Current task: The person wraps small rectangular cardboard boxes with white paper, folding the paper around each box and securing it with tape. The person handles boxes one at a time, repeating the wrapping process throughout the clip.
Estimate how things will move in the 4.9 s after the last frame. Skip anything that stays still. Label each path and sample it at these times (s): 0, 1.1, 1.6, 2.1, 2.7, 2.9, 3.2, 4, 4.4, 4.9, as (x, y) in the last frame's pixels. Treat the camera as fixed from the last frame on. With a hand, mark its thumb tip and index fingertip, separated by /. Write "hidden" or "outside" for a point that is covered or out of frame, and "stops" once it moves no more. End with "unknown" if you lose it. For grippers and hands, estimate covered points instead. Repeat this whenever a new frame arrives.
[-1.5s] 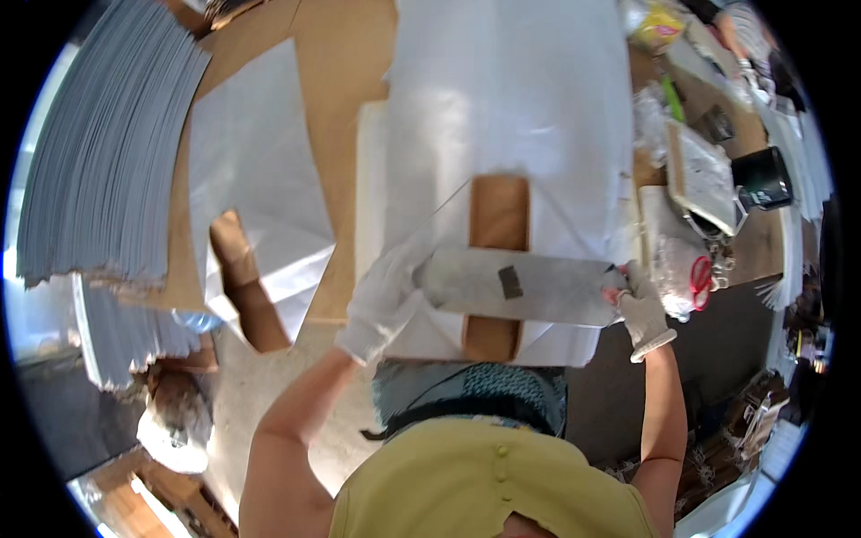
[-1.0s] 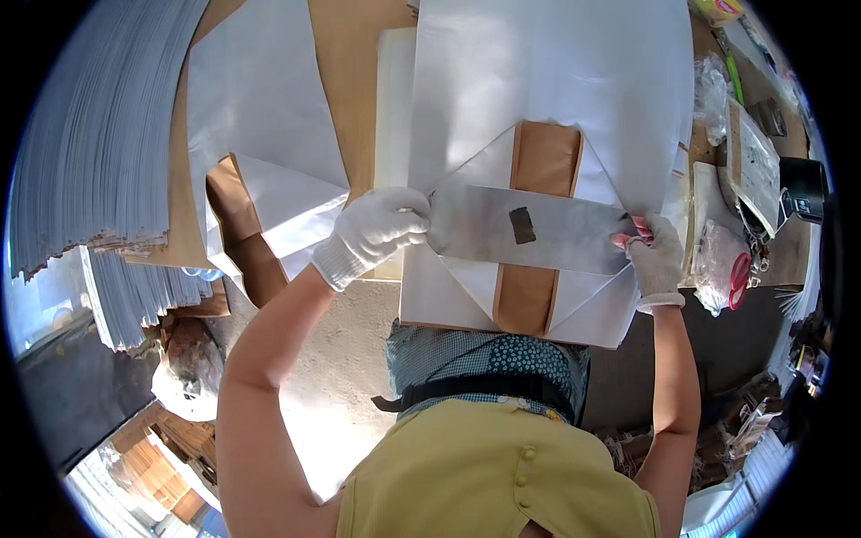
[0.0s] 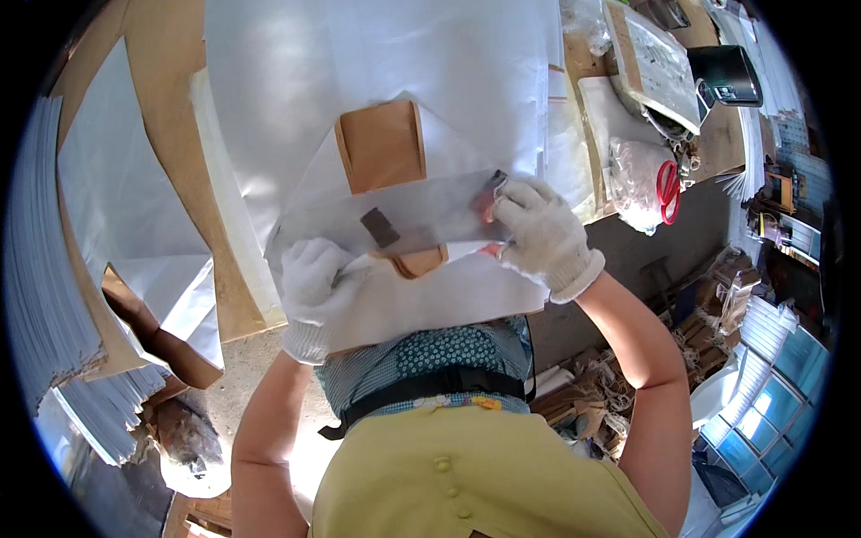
flat metal template plate with black tape: (383, 225) (392, 217) (392, 217) (376, 215) (431, 63) stops
white paper bag with brown lining: (377, 87) (363, 60) outside outside (90, 194) (131, 187) (116, 209) stops
white paper bag with brown lining: hidden hidden hidden hidden (375, 68) (375, 68) (375, 68) (384, 70) (383, 98) (391, 79)
left hand: (353, 273)/(349, 264) (384, 259)/(385, 227) (356, 218)/(342, 188) (262, 263)/(273, 247) (95, 348)/(107, 342) (121, 326)/(126, 330) (152, 307)/(127, 289) (285, 208)/(281, 236) (300, 281)/(295, 271) (290, 212)/(282, 219)
right hand: (494, 249)/(494, 213) (424, 226)/(405, 190) (379, 210)/(367, 172) (481, 224)/(499, 166) (599, 109)/(605, 83) (562, 204)/(569, 160) (547, 293)/(533, 255) (540, 145)/(538, 152) (544, 238)/(534, 225) (540, 154)/(538, 142)

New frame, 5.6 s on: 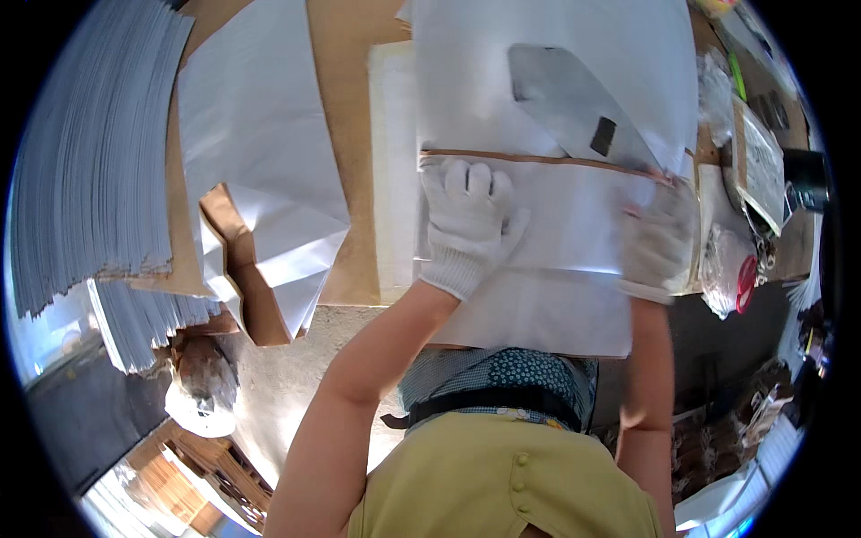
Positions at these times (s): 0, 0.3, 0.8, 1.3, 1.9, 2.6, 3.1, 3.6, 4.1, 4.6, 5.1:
white paper bag with brown lining: (552, 114) (548, 115) (589, 26) (637, 75) (626, 103) (608, 84) (584, 99) (577, 99) (564, 104) (556, 115) (565, 118)
left hand: (517, 216)/(500, 188) (504, 201)/(487, 171) (545, 213)/(559, 150) (546, 262)/(582, 223) (537, 308)/(510, 297) (560, 238)/(552, 227) (593, 185)/(573, 191) (581, 180)/(564, 173) (421, 159)/(449, 156) (479, 201)/(473, 158) (489, 214)/(474, 159)
right hand: (599, 208)/(624, 176) (598, 209)/(617, 168) (646, 184)/(673, 161) (661, 248)/(670, 239) (666, 236)/(663, 223) (643, 274)/(653, 244) (598, 278)/(618, 236) (576, 271)/(592, 223) (535, 196)/(553, 149) (476, 229)/(474, 191) (528, 353)/(505, 327)

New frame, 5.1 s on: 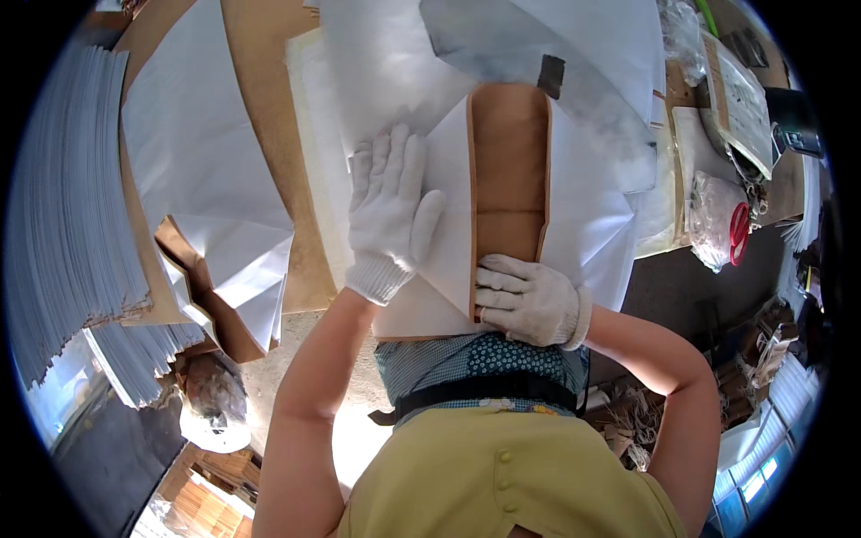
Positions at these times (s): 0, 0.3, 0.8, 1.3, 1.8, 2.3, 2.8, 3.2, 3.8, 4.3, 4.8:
flat metal template plate with black tape: (550, 77) (550, 77) (567, 83) (496, 216) (486, 219) (496, 216) (514, 210) (514, 210) (514, 210) (483, 218) (531, 120)
white paper bag with brown lining: (498, 74) (491, 68) (492, 47) (492, 75) (492, 75) (507, 97) (502, 102) (486, 103) (500, 102) (486, 60) (264, 114)
left hand: (435, 194)/(409, 138) (493, 168)/(462, 103) (440, 226)/(411, 169) (393, 241)/(390, 216) (398, 251)/(401, 234) (440, 259)/(440, 250) (459, 180)/(443, 133) (464, 201)/(470, 181) (472, 199)/(468, 166) (349, 241)/(340, 216) (200, 243)/(199, 235)
right hand: (508, 330)/(478, 307) (506, 330)/(477, 309) (659, 162)/(664, 144) (630, 206)/(629, 184) (605, 192)/(612, 171) (591, 263)/(592, 221) (580, 208)/(585, 132) (576, 226)/(575, 176) (500, 191)/(493, 155) (614, 218)/(619, 171) (686, 136)/(683, 118)

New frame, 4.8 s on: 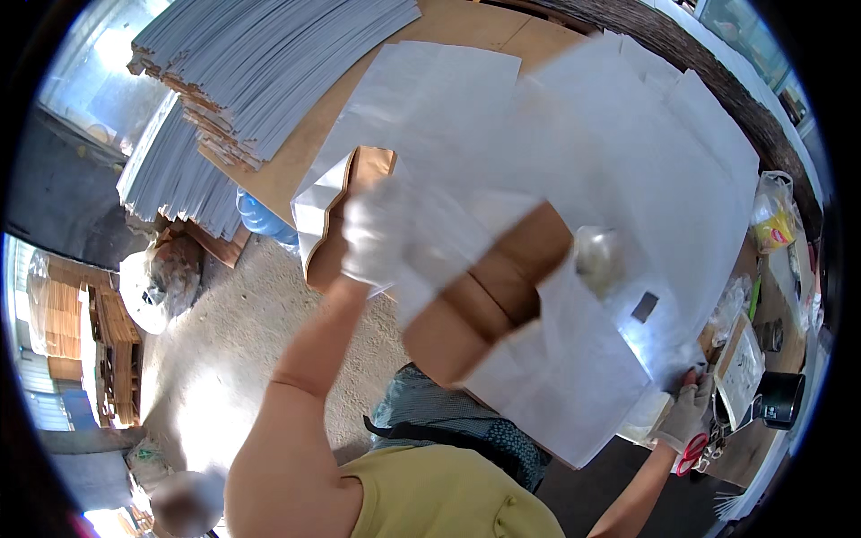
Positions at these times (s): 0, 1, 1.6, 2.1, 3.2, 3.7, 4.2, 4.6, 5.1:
white paper bag with brown lining: (518, 182) (464, 154) stops
white paper bag with brown lining: (632, 256) (609, 290) (607, 289) (605, 286) (601, 295) (612, 275) (602, 281) (597, 281) (616, 255)
left hand: (408, 191)/(407, 186) (475, 317)/(492, 310) (505, 321)/(493, 309) (508, 304)/(492, 302) (480, 315)/(488, 313) (514, 283)/(492, 295) (545, 313)/(557, 296) (555, 322)/(558, 295) (575, 341)/(600, 303)
right hand: (691, 377)/(696, 366) (648, 441)/(648, 435) (668, 398)/(656, 394) (650, 426)/(650, 416) (620, 417)/(626, 402) (649, 397)/(650, 386) (641, 384)/(644, 383) (563, 325)/(591, 297) (645, 358)/(671, 345)

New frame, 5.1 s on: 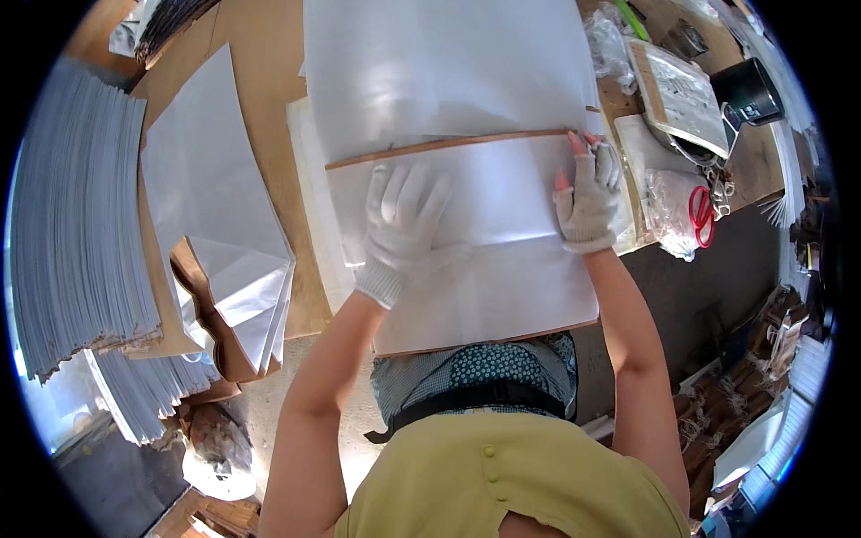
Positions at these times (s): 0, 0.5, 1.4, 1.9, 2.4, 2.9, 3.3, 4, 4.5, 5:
flat metal template plate with black tape: (487, 163) (487, 163) (487, 163) (487, 163) (487, 163) (487, 163) (487, 163) (487, 163) (487, 163) (508, 158)
white paper bag with brown lining: (451, 101) (471, 89) (497, 98) (517, 117) (467, 138) (468, 126) (439, 123) (436, 136) (438, 128) (440, 108)
left hand: (462, 227)/(443, 176) (432, 181)/(439, 131) (510, 242)/(507, 236) (509, 245)/(505, 238) (499, 170)/(468, 177) (404, 191)/(405, 161) (340, 205)/(360, 184) (399, 226)/(378, 185) (442, 211)/(399, 168) (426, 262)/(397, 215)
right hand: (557, 171)/(572, 135) (541, 161)/(537, 148) (592, 217)/(585, 206) (543, 261)/(552, 219) (525, 274)/(528, 231) (498, 261)/(512, 195) (430, 232)/(421, 189) (508, 226)/(487, 191) (485, 344)/(465, 329) (607, 191)/(614, 177)

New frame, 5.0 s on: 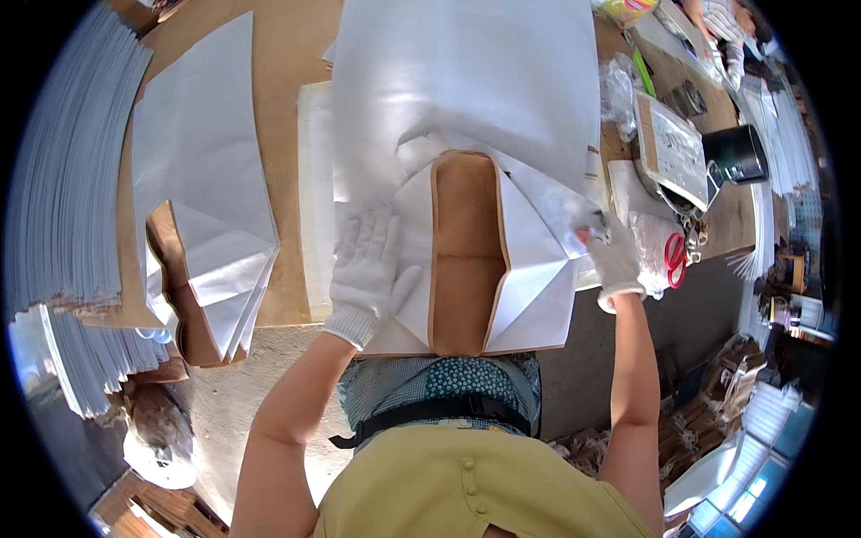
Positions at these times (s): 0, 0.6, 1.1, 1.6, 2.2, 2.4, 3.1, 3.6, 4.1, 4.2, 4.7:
flat metal template plate with black tape: (506, 182) (450, 258) (443, 257) (445, 256) (448, 252) (448, 238) (464, 241) (464, 241) (447, 250) (443, 254) (522, 149)
white paper bag with brown lining: (464, 121) (454, 155) (454, 155) (454, 155) (466, 166) (464, 169) (454, 170) (464, 171) (462, 145) (451, 133) (281, 143)
left hand: (411, 269)/(392, 217) (360, 282)/(362, 259) (371, 299)/(378, 282) (402, 313)/(407, 297) (412, 293)/(413, 282) (412, 268)/(406, 230) (428, 260)/(430, 242) (427, 255)/(425, 225) (347, 256)/(338, 234) (322, 267)/(332, 259) (211, 250)/(208, 244)
right hand: (591, 227)/(600, 216) (561, 253)/(565, 233) (542, 245)/(548, 221) (534, 255)/(543, 228) (531, 297)/(533, 266) (528, 286)/(527, 253) (521, 274)/(518, 234) (466, 248)/(458, 220) (545, 252)/(542, 222) (549, 269)/(550, 229) (617, 190)/(622, 175)

